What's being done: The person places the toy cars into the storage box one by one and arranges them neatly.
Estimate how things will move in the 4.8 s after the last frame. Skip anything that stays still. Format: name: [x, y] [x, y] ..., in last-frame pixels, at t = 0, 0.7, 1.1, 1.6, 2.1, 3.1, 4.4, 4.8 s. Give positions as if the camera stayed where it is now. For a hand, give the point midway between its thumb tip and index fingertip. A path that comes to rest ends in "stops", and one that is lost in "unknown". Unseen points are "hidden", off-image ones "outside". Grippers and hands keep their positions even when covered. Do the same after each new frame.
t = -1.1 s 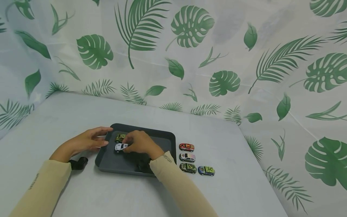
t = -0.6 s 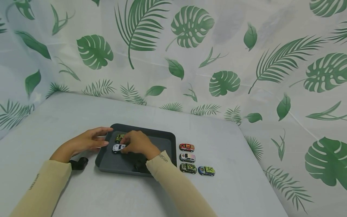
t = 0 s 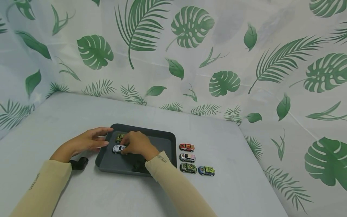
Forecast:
right hand: [128, 149] [131, 144] [135, 143] [139, 145] [148, 144] [162, 151] [175, 157] [180, 159]

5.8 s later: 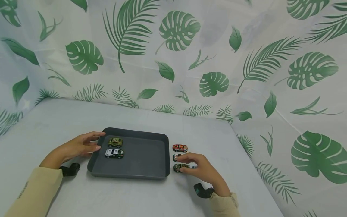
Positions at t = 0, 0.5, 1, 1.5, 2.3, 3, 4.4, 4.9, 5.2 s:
lime green and blue toy car: [195, 167] [195, 167] [195, 167] [195, 167] [201, 168] [202, 168] [189, 162] [183, 161] [178, 159]
right hand: [184, 164] [192, 164] [198, 163] [202, 162] [204, 169] [204, 171] [193, 164] [186, 162] [182, 161]

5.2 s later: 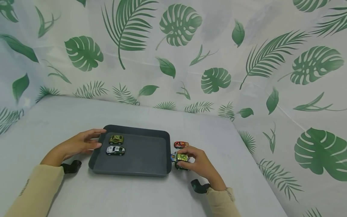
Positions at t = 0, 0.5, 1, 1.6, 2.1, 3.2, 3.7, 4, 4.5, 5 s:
lime green and blue toy car: [179, 157] [173, 156] [167, 156] [159, 156] [151, 158] [137, 159] [132, 159] [127, 160] [122, 160] [117, 160]
right hand: [183, 158] [177, 157] [171, 156] [162, 156] [155, 158] [141, 159] [135, 160] [131, 160] [125, 161] [121, 161]

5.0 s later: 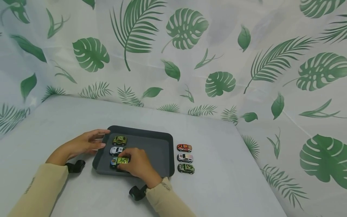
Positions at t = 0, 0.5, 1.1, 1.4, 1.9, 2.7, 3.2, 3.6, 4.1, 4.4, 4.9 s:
right hand: [125, 162] [121, 162] [119, 163] [122, 161] [126, 162] [144, 158] [155, 158] [162, 157] [172, 154] [177, 152] [183, 149]

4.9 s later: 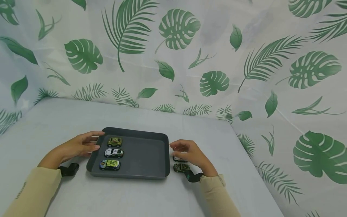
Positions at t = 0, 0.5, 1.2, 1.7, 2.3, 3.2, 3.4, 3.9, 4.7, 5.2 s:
red and orange toy car: [181, 148] [181, 148] [179, 147] [178, 147] [178, 147] [182, 145] [181, 145] [178, 144] [172, 142] [166, 140]
right hand: [178, 149] [183, 148] [186, 145] [185, 146] [184, 148] [188, 146] [187, 145] [185, 145] [178, 143] [172, 141]

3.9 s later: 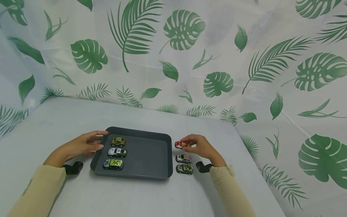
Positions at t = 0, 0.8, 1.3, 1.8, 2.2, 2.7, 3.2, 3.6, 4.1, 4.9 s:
red and orange toy car: [182, 145] [176, 143] [170, 141] [163, 139] [157, 138] [152, 138] [147, 139] [144, 140] [141, 142] [140, 142]
right hand: [188, 145] [181, 144] [175, 142] [168, 140] [163, 139] [157, 139] [153, 140] [150, 140] [147, 141] [147, 141]

